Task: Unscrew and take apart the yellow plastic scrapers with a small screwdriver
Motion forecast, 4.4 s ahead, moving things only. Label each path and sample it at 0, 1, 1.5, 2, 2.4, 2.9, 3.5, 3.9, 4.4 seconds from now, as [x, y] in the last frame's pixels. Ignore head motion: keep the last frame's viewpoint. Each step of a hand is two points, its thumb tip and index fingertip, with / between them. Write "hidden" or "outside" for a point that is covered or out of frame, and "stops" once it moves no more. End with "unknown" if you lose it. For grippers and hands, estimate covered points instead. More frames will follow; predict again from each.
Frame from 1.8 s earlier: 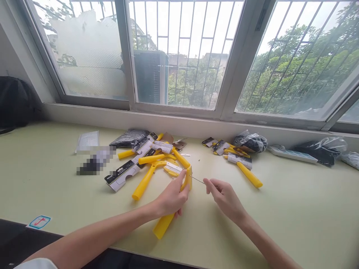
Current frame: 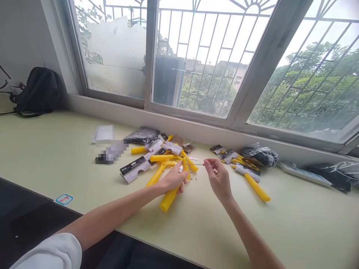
small screwdriver: [205, 165] [206, 168] [205, 170] [205, 168] [203, 170] [207, 209] [209, 184] [210, 168] [207, 169]
yellow plastic scraper: hidden [175, 191] [175, 190] [175, 190] [175, 190] [180, 194] [180, 194] stops
right hand: [206, 161]/[204, 163] [210, 161]/[209, 169] [207, 162]/[210, 172] [207, 162]/[207, 167] [205, 164]/[206, 169] [197, 168]/[197, 175] [205, 210]/[188, 202] [215, 168]/[219, 162] [211, 170]/[213, 167]

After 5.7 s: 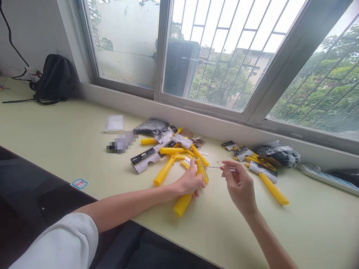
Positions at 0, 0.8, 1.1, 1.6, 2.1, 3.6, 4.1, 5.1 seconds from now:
small screwdriver: [222, 168] [226, 171] [222, 168] [206, 155] [235, 160] [224, 167] [219, 168] [216, 170]
yellow plastic scraper: [189, 192] [191, 195] [192, 192] [192, 187] [183, 161] [184, 178] [183, 180] [183, 181]
left hand: [205, 177]/[197, 161] [210, 182]/[204, 166] [208, 183]/[204, 170] [204, 179]/[202, 170] [197, 164]/[197, 156] [204, 169]/[199, 167] [199, 166]/[196, 167] [199, 171]/[195, 168]
right hand: [225, 167]/[223, 163] [227, 166]/[229, 160] [225, 162]/[225, 165] [206, 148]/[204, 143] [241, 159]/[241, 160] [234, 167]/[231, 166] [224, 165]/[220, 171] [219, 167]/[216, 167]

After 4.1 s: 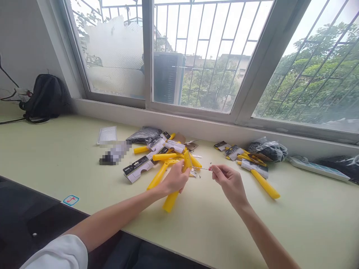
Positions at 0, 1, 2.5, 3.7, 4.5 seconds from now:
right hand: [213, 166]/[210, 172] [209, 168]/[207, 169] [207, 168]/[207, 172] [207, 172]/[206, 172] [207, 166]/[212, 178]

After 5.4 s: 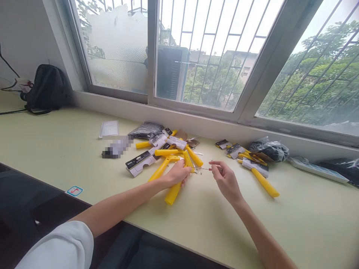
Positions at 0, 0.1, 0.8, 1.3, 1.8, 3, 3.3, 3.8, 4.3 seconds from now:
small screwdriver: [210, 169] [209, 169] [210, 170] [209, 168] [217, 165] [323, 190] [306, 187] hidden hidden
yellow plastic scraper: [178, 182] [178, 182] [178, 183] [178, 182] [177, 160] [171, 158] stops
yellow plastic scraper: [261, 179] [261, 179] [261, 179] [261, 179] [261, 179] [269, 184] [244, 178] [234, 198] [259, 187]
black and white cardboard sleeve: [255, 167] [255, 167] [255, 167] [255, 167] [255, 167] [258, 168] [260, 172] [255, 195] [255, 202]
left hand: [193, 170]/[189, 168] [193, 170]/[189, 168] [193, 171]/[189, 167] [193, 170]/[189, 168] [191, 161]/[190, 159] [284, 171]/[276, 167] [258, 176]/[251, 166] [265, 220]/[247, 174] [253, 224]/[247, 182]
right hand: [212, 164]/[209, 165] [210, 165]/[209, 164] [209, 165]/[209, 164] [208, 166]/[210, 163] [218, 160]/[217, 166] [318, 189]/[316, 186] [300, 189]/[294, 186] [256, 183]/[244, 185] [259, 180]/[254, 191]

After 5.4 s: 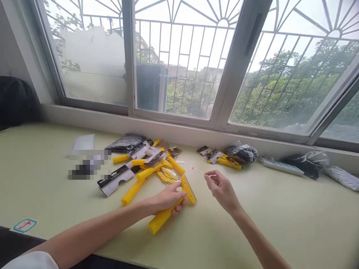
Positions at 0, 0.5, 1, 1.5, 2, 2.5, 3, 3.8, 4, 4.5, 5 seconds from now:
small screwdriver: [205, 175] [196, 182] [195, 182] [196, 183] [194, 181] [194, 181] [192, 177] [189, 170] stops
yellow plastic scraper: [171, 207] [162, 209] [161, 211] [159, 208] [159, 205] stops
left hand: [189, 192]/[189, 186] [179, 192]/[174, 174] [179, 191]/[172, 173] [178, 188]/[173, 171] [177, 187]/[173, 170] [178, 187]/[174, 170] [178, 187]/[173, 171] [180, 191]/[174, 176] stops
right hand: [204, 174]/[205, 176] [198, 178]/[195, 183] [197, 177]/[194, 183] [198, 176]/[201, 191] [195, 179]/[195, 185] [193, 178]/[196, 181] [192, 168]/[193, 171] [191, 163]/[190, 165] [188, 166]/[189, 168] [189, 165]/[192, 170] [189, 165]/[192, 170]

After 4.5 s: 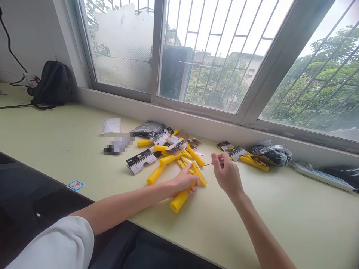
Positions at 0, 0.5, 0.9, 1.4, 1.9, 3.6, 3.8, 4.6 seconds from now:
small screwdriver: [212, 164] [213, 163] [213, 163] [213, 165] [212, 161] [230, 158] stops
yellow plastic scraper: [186, 191] [186, 190] [185, 190] [185, 190] [185, 190] [180, 164] [178, 160] [182, 158]
left hand: [201, 180]/[192, 165] [202, 181]/[193, 165] [201, 181]/[192, 165] [201, 181]/[192, 165] [200, 181]/[193, 165] [195, 166]/[197, 153] [200, 162]/[199, 155] [197, 153]/[194, 149]
right hand: [214, 157]/[216, 162] [214, 157]/[216, 162] [215, 158]/[216, 161] [215, 160]/[216, 158] [217, 153]/[216, 151] [232, 153]/[231, 154] unknown

